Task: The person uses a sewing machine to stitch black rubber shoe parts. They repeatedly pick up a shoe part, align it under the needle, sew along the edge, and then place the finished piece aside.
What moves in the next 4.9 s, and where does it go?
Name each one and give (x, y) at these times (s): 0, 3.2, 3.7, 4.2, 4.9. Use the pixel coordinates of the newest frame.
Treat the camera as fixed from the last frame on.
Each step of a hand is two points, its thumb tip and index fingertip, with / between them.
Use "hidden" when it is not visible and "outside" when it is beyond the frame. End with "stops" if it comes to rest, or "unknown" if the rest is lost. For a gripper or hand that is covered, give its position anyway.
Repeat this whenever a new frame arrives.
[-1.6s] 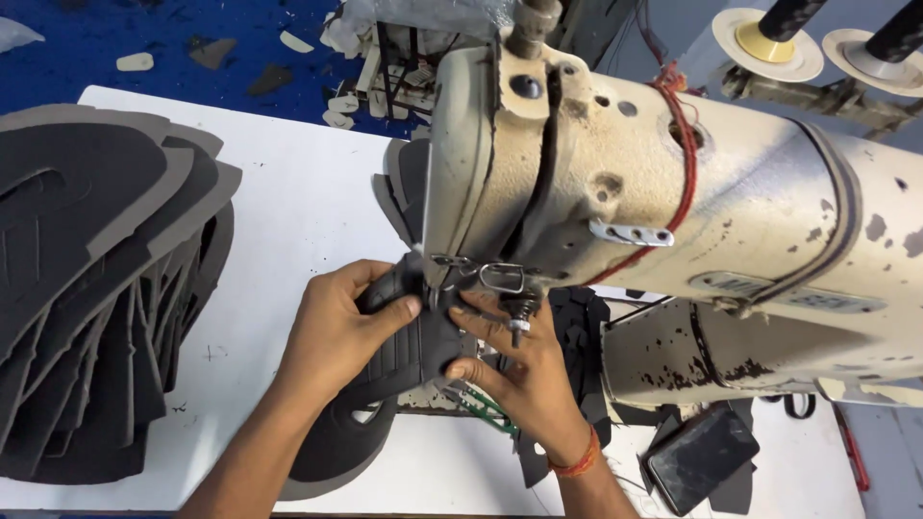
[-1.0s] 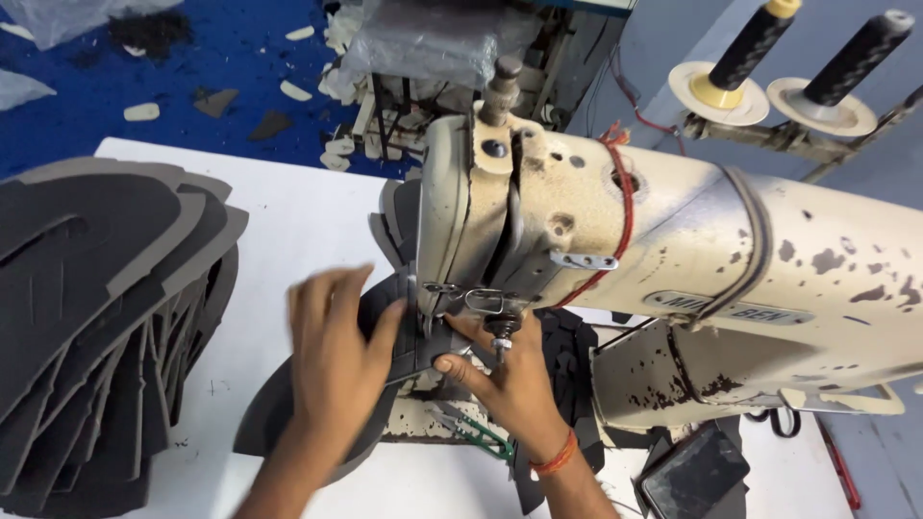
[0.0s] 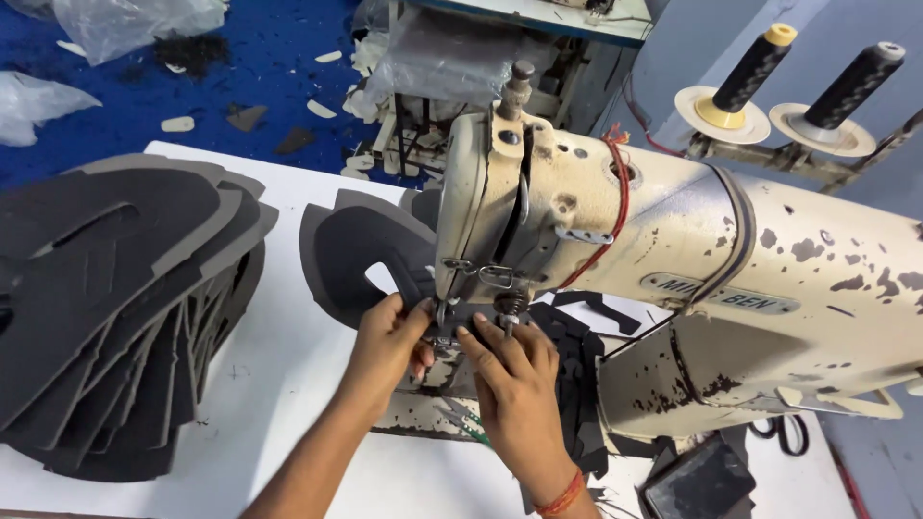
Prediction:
black shoe upper with grey edge: (94, 245) hidden hidden hidden (463, 459)
narrow black strip: hidden hidden (579, 416) (555, 473) (459, 480)
right hand: (477, 373)/(462, 332) (485, 503)/(488, 459) (568, 437)/(586, 432) (560, 491)/(558, 473) (474, 518)/(484, 464)

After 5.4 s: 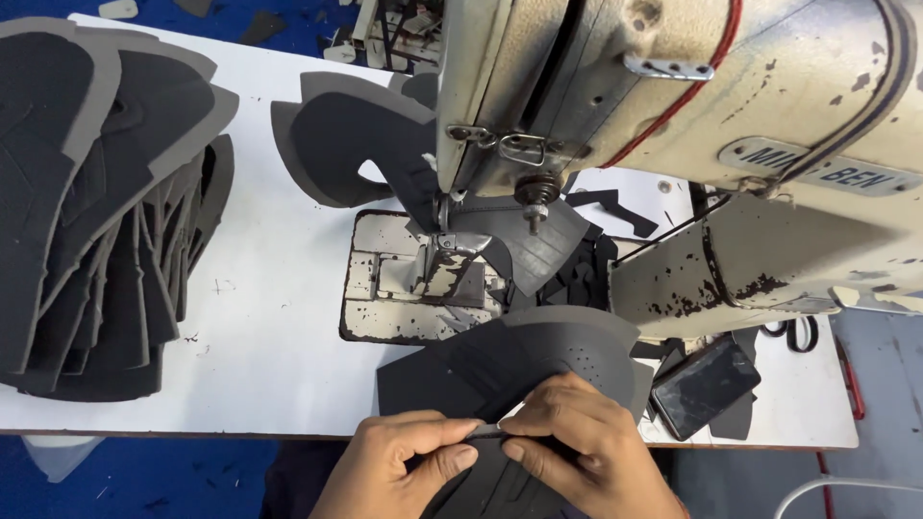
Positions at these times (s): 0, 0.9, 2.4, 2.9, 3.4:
black shoe upper with grey edge: (498, 396) (491, 392) (440, 301) (437, 315) (458, 304)
narrow black strip: (487, 430) (493, 432) (468, 313) (472, 336) (467, 338)
left hand: (474, 452)/(481, 419) (476, 448)/(477, 437) (448, 243)/(445, 252) (444, 251)/(443, 255) (446, 265)/(444, 258)
right hand: (509, 452)/(515, 430) (523, 446)/(510, 402) (477, 273)/(473, 237) (476, 284)/(468, 243) (816, 317)/(876, 327)

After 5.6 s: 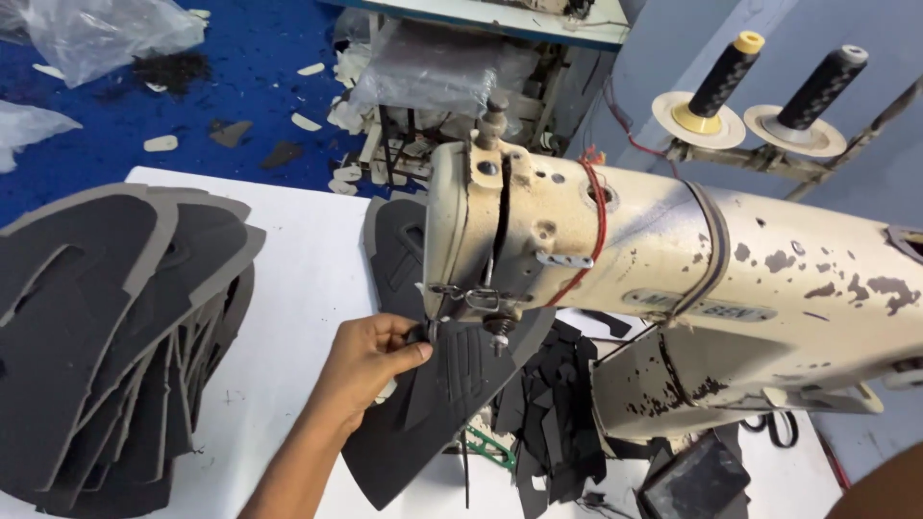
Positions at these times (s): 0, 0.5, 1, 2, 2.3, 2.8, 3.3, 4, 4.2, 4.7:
narrow black strip: (459, 425) (454, 421) (451, 424) (445, 436) (445, 439) (444, 437) (443, 435) (444, 424) (448, 418) (443, 416)
left hand: (426, 350)/(423, 338) (425, 349)/(424, 335) (418, 345)/(413, 322) (418, 366)/(416, 365) (416, 372)/(411, 369) (417, 386)/(406, 370) (420, 367)/(415, 364) (419, 360)/(414, 361) (420, 357)/(410, 362) (417, 354)/(415, 348)

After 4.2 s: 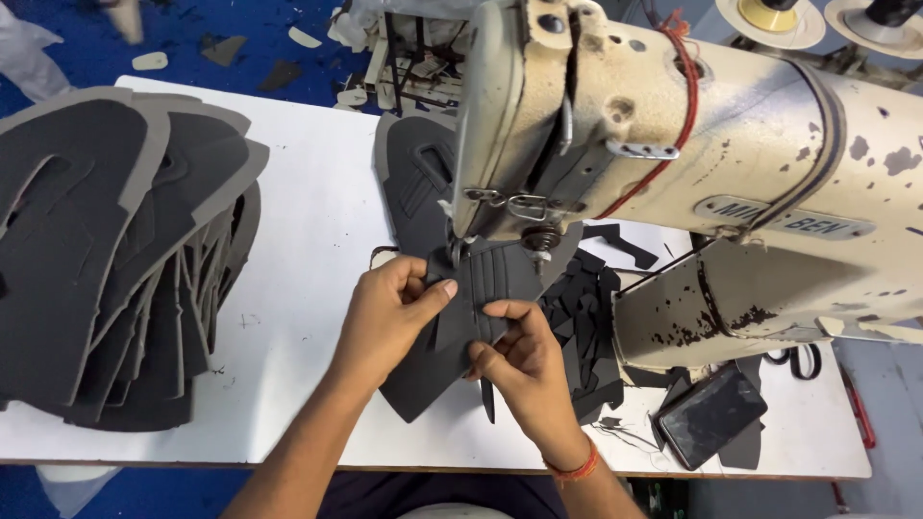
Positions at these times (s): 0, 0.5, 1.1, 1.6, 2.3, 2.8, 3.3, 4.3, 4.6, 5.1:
black shoe upper with grey edge: (461, 314) (457, 314) (452, 297) (453, 288) (448, 298) (450, 279) (456, 279) (442, 289) (429, 310) (436, 338)
narrow black strip: (480, 349) (475, 347) (480, 336) (481, 318) hidden hidden hidden hidden hidden hidden
left hand: (451, 286)/(440, 292) (447, 283)/(444, 278) (450, 285)/(450, 268) (446, 264)/(449, 245) (447, 285)/(431, 266) (446, 263)/(423, 259) (448, 258)/(427, 255) (429, 224)/(390, 180) (452, 275)/(433, 270) (451, 282)/(442, 290)
right hand: (479, 345)/(488, 309) (459, 328)/(477, 308) (476, 304)/(483, 279) (478, 275)/(485, 255) (494, 291)/(514, 277) (473, 326)/(484, 278) (477, 309)/(480, 269) (477, 313)/(481, 278) (531, 278)/(538, 255) (482, 309)/(479, 278)

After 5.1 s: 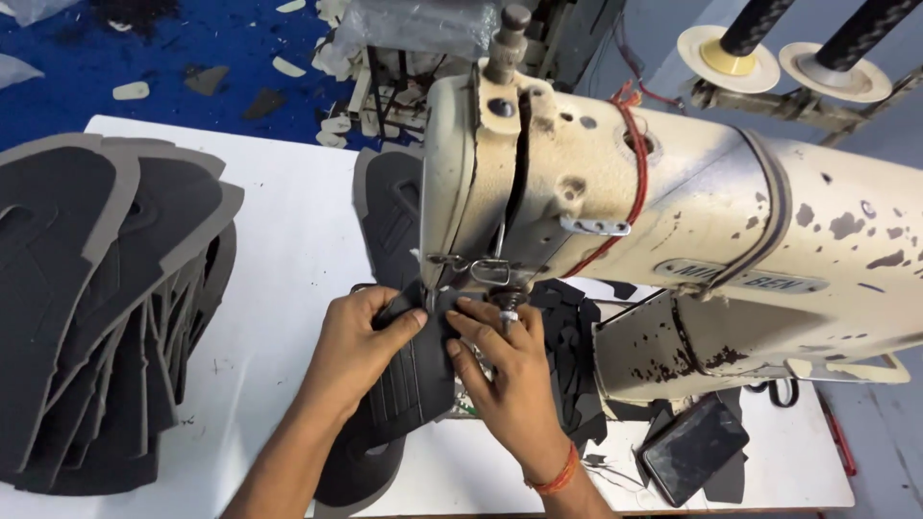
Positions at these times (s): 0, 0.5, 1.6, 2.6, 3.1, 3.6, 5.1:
black shoe upper with grey edge: (407, 378) (404, 374) (387, 357) (350, 368) (362, 277) (371, 254) (387, 255)
left hand: (424, 317)/(415, 325) (425, 313)/(420, 317) (413, 300)/(409, 280) (431, 362)/(432, 365) (414, 293)/(408, 309) (427, 279)/(427, 296) (329, 276)/(329, 248)
right hand: (453, 347)/(450, 316) (454, 346)/(452, 314) (440, 367)/(449, 309) (435, 352)/(459, 306) (470, 361)/(462, 325) (480, 366)/(457, 322) unknown

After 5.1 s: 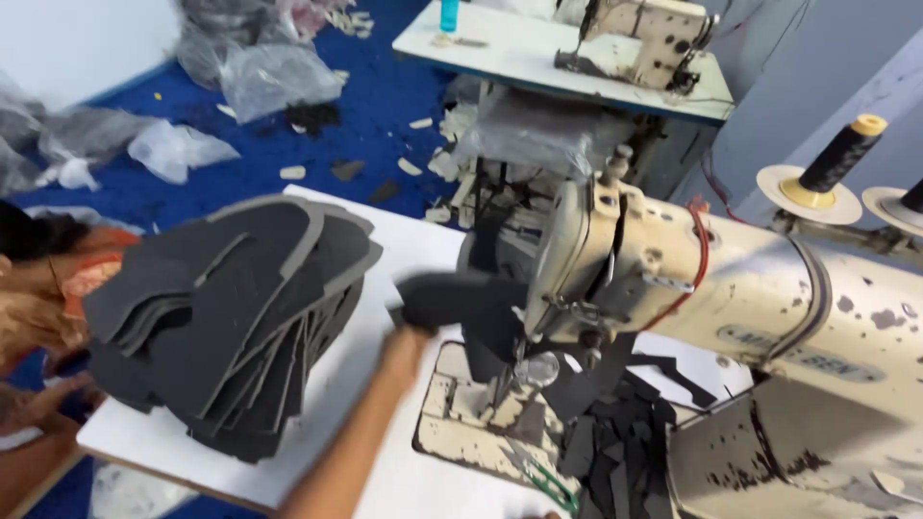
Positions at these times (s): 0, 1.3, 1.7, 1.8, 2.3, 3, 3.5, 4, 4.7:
black shoe upper with grey edge: (476, 310) (456, 316) stops
black shoe upper with grey edge: (209, 288) (484, 497) (484, 498) (484, 498) (484, 500) (527, 486) (546, 513) outside outside
narrow black strip: hidden hidden (638, 462) (635, 460) (671, 462) (591, 505) outside outside outside
left hand: (418, 326)/(421, 303) outside/(440, 489) unknown

